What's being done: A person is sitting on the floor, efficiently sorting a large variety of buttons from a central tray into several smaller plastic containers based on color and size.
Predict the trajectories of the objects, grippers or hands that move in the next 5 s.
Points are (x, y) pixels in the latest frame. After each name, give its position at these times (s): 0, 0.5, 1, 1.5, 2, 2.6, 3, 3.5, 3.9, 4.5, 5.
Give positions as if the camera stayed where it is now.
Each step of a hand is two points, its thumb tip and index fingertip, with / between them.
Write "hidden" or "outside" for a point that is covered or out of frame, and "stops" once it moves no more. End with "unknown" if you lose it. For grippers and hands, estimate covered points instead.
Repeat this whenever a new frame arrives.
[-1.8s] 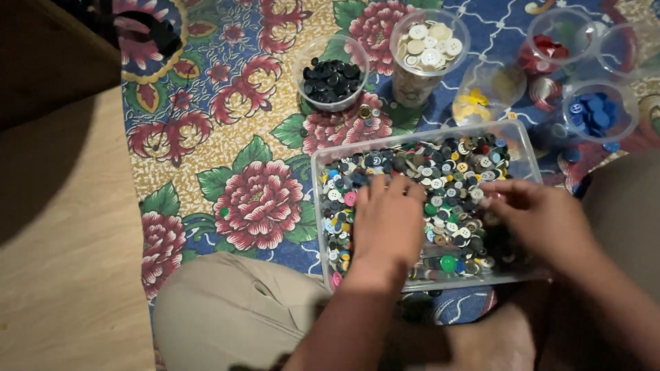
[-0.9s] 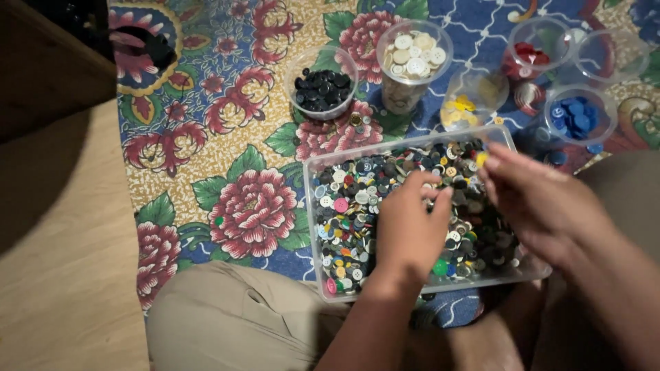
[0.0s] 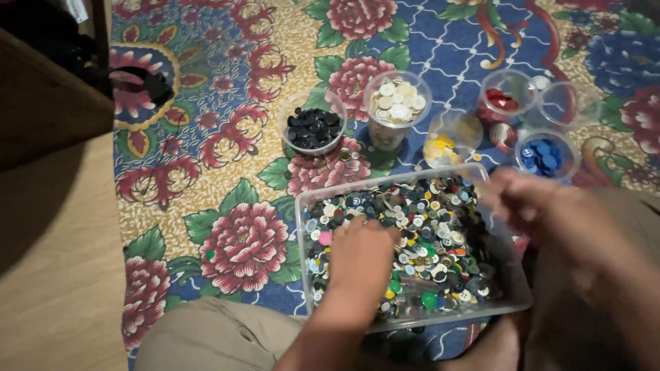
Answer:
left hand: (385, 247)/(388, 244) (391, 248)/(398, 248) (374, 285)/(393, 282) (372, 284)/(370, 288) (388, 286)/(389, 284) (415, 287)/(412, 286) (391, 285)/(392, 279) (370, 280)/(372, 272) (380, 285)/(388, 282) (370, 299)/(373, 294) (362, 299)/(364, 295)
right hand: (515, 187)/(496, 182) (469, 246)/(459, 227) (471, 241)/(455, 234) (471, 247)/(456, 237) (448, 283)/(444, 271) (462, 254)/(456, 244) (453, 246)/(448, 235) (434, 253)/(436, 248) (446, 232)/(429, 222) (422, 285)/(421, 286) (429, 262)/(418, 255)

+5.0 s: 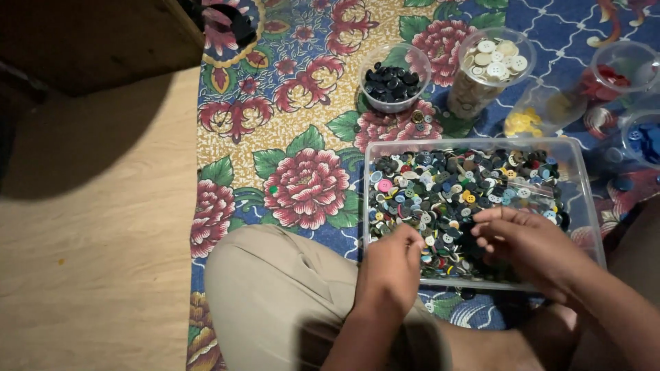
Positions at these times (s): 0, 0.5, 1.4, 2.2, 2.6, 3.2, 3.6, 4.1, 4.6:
small yellow button: hidden hidden (607, 176) (576, 135) (576, 135) (576, 135) (576, 135) hidden hidden
left hand: (414, 247)/(416, 245) (418, 246)/(421, 243) (508, 200)/(507, 201) (568, 120)/(566, 120) (552, 143)/(545, 135) (441, 249)/(427, 205) (417, 247)/(417, 211) (460, 243)/(400, 219) (497, 211)/(455, 188)
right hand: (488, 227)/(475, 220) (525, 201)/(511, 205) (645, 183)/(609, 155) (651, 90)/(625, 74) (632, 100)/(612, 100) (526, 206)/(519, 174) (493, 292)/(451, 275) (495, 285)/(470, 260) (467, 287)/(467, 280)

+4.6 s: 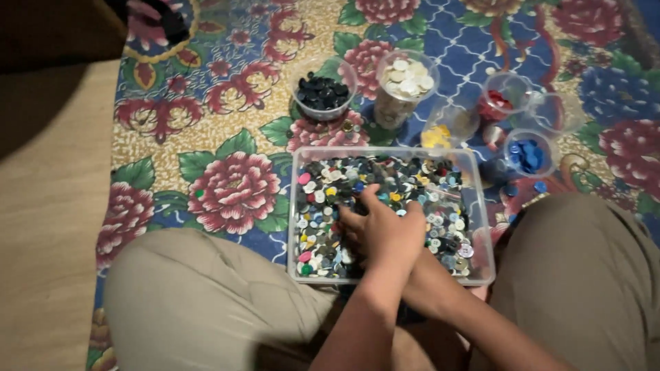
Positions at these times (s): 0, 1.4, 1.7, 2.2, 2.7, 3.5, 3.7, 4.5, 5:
left hand: (410, 206)/(377, 188) (325, 203)/(327, 188) (331, 206)/(332, 198) (328, 202)/(324, 197) (335, 234)/(341, 232) (337, 233)/(340, 230) (332, 223)/(333, 221) (377, 234)/(377, 220) (344, 222)/(341, 195)
right hand: (387, 276)/(387, 271) (436, 247)/(408, 232) (429, 249)/(401, 237) (371, 260)/(366, 255) (394, 245)/(386, 238) (405, 235)/(388, 245) (367, 252)/(363, 245) (405, 235)/(390, 238) (445, 210)/(418, 202)

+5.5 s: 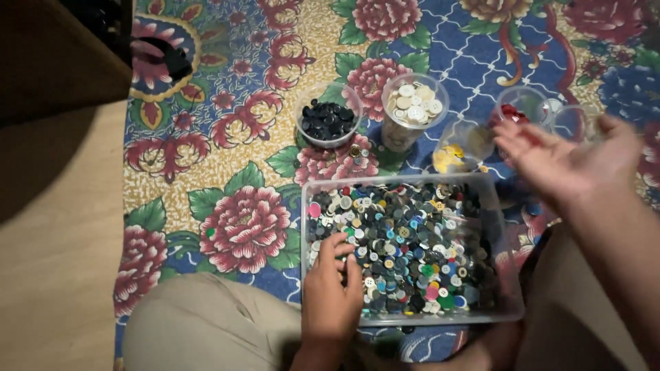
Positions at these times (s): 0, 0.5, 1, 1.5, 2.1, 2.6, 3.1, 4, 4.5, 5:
left hand: (350, 264)/(343, 237) (350, 265)/(343, 238) (356, 226)/(359, 206) (325, 274)/(341, 274) (335, 300)/(368, 303) (339, 257)/(345, 261) (339, 274)/(339, 280) (352, 264)/(360, 272) (371, 263)/(373, 267) (444, 284)/(437, 263)
right hand: (598, 117)/(526, 122) (613, 102)/(550, 106) (409, 293)/(384, 286) (393, 285)/(353, 266) (416, 314)/(400, 316) (428, 260)/(396, 251) (391, 305)/(383, 306) (430, 285)/(421, 274) (432, 282)/(416, 271) (451, 251)/(435, 251)

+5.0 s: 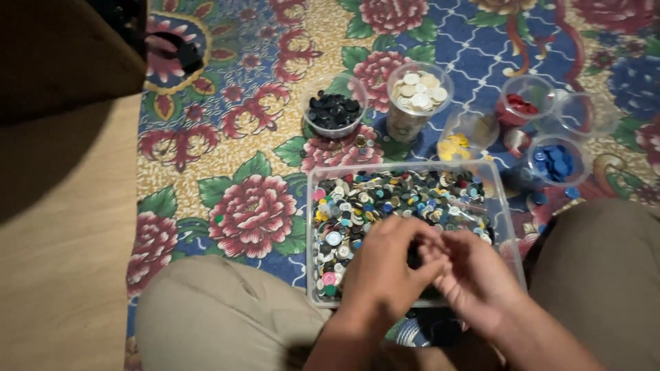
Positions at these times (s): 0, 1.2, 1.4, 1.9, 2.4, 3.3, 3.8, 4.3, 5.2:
small clear zip bag: (466, 218) hidden hidden hidden hidden hidden hidden hidden (421, 224)
left hand: (439, 265)/(432, 245) (369, 271)/(370, 228) (363, 276)/(373, 237) (378, 255)/(375, 199) (356, 263)/(363, 242) (385, 278)/(393, 267) (383, 277)/(382, 264) (396, 276)/(393, 263) (385, 286)/(386, 268)
right hand: (450, 236)/(434, 236) (404, 291)/(378, 264) (444, 249)/(420, 225) (417, 285)/(386, 255) (463, 251)/(448, 232) (437, 256)/(434, 247) (444, 255)/(444, 249) (443, 253)/(444, 238) (423, 262)/(414, 232)

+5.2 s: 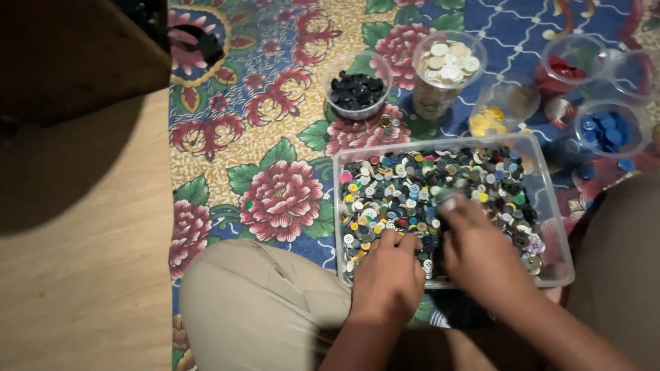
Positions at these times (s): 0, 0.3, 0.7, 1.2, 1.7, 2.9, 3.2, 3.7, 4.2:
yellow button: hidden hidden hidden hidden hidden (520, 210) (518, 174) (513, 114) hidden
small clear zip bag: (451, 201) (471, 191) (466, 200) (452, 221) (452, 221) (452, 221) (452, 221) hidden hidden
left hand: (413, 265)/(414, 247) (410, 266)/(412, 248) (430, 251)/(428, 233) (410, 253)/(417, 248) (443, 214)/(448, 196) (479, 223)/(474, 222) (473, 237)/(471, 236) (436, 235)/(422, 204) (404, 253)/(413, 220)
right hand: (454, 240)/(443, 209) (495, 218)/(482, 199) (476, 216)/(480, 210) (500, 219)/(494, 202) (474, 238)/(472, 226) (528, 212)/(518, 214) (500, 225)/(485, 225) (593, 89)/(531, 95) (462, 236)/(457, 205)

